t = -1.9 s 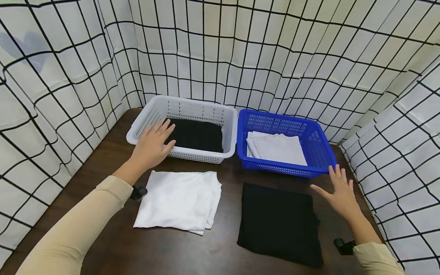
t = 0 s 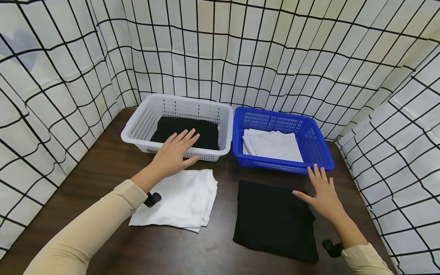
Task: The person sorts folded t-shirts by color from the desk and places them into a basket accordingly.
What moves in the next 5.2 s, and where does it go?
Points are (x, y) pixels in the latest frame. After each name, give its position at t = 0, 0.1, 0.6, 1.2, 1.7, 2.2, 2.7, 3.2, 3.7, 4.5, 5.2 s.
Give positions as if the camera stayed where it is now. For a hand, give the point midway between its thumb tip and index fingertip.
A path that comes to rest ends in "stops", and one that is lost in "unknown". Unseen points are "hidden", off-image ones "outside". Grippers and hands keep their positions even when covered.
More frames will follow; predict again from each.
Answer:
left hand: (191, 146) (194, 149) (205, 158) (213, 167) (220, 177) (223, 187) (228, 196) (228, 197) (228, 198) (231, 195) (231, 192)

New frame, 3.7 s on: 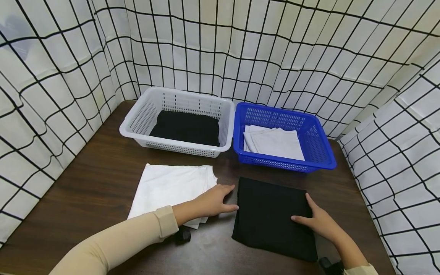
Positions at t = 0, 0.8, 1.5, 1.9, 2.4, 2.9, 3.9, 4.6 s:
folded black t-shirt: (274, 218) (274, 218) (274, 218) (275, 218) (274, 218) (274, 218) (274, 218) (266, 212)
left hand: (228, 195) (231, 192) (231, 189) (234, 188) (237, 192) (237, 192) (236, 192) (227, 184)
right hand: (290, 203) (292, 204) (292, 199) (293, 197) (292, 199) (291, 199) (290, 198) (289, 194)

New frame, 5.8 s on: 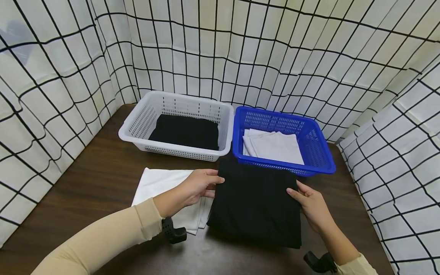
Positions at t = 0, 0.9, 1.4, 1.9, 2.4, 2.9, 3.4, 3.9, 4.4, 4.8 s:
folded black t-shirt: (256, 202) (248, 186) (241, 178) (236, 172) (226, 163) (216, 152) (208, 145) (205, 135) (199, 128) (198, 125)
left hand: (215, 176) (208, 161) (202, 153) (197, 148) (186, 139) (178, 133) (171, 125) (170, 117) (167, 109) (163, 106)
right hand: (283, 183) (273, 166) (268, 159) (264, 153) (255, 145) (242, 134) (235, 128) (231, 122) (229, 115) (223, 111)

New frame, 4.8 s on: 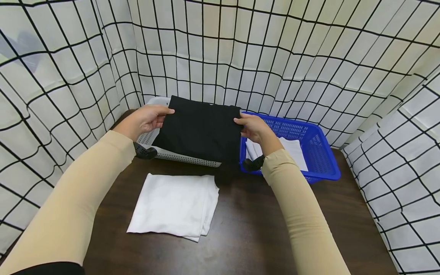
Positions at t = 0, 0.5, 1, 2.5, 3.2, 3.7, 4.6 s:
folded black t-shirt: (201, 130) (197, 125) (194, 120) (190, 134) stops
left hand: (167, 111) (163, 107) (160, 100) (161, 117) (158, 119) (155, 126) (150, 145)
right hand: (226, 116) (222, 112) (219, 109) (213, 126) (218, 125) (214, 135) (219, 164)

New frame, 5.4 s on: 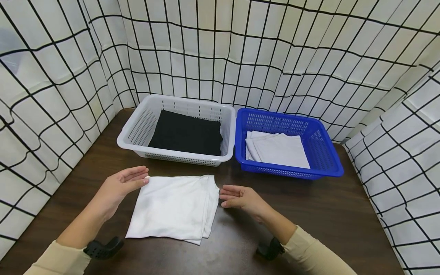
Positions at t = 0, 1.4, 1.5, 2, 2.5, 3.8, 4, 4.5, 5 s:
folded white t-shirt: (174, 208) (174, 208) (174, 208) (174, 208) (174, 208) (178, 210) (178, 210) (181, 208) (190, 199)
left hand: (141, 172) (130, 193) (130, 194) (131, 194) (135, 194) (144, 199) (144, 198) (146, 196) (154, 187)
right hand: (213, 194) (211, 203) (211, 203) (209, 201) (202, 204) (198, 205) (199, 206) (203, 202) (215, 196)

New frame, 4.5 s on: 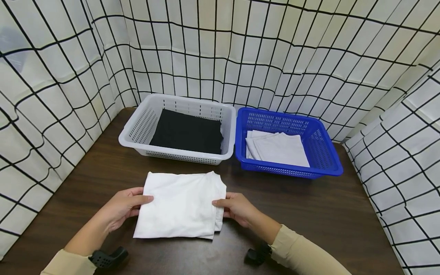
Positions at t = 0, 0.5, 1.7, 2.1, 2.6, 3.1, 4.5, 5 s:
folded white t-shirt: (181, 205) (191, 197) (209, 178) (222, 167) (237, 151) (249, 143) (277, 129) (281, 132)
left hand: (147, 194) (155, 184) (173, 162) (185, 153) (201, 137) (214, 129) (244, 115) (247, 119)
right hand: (203, 200) (215, 194) (236, 177) (247, 165) (262, 151) (272, 143) (293, 128) (298, 130)

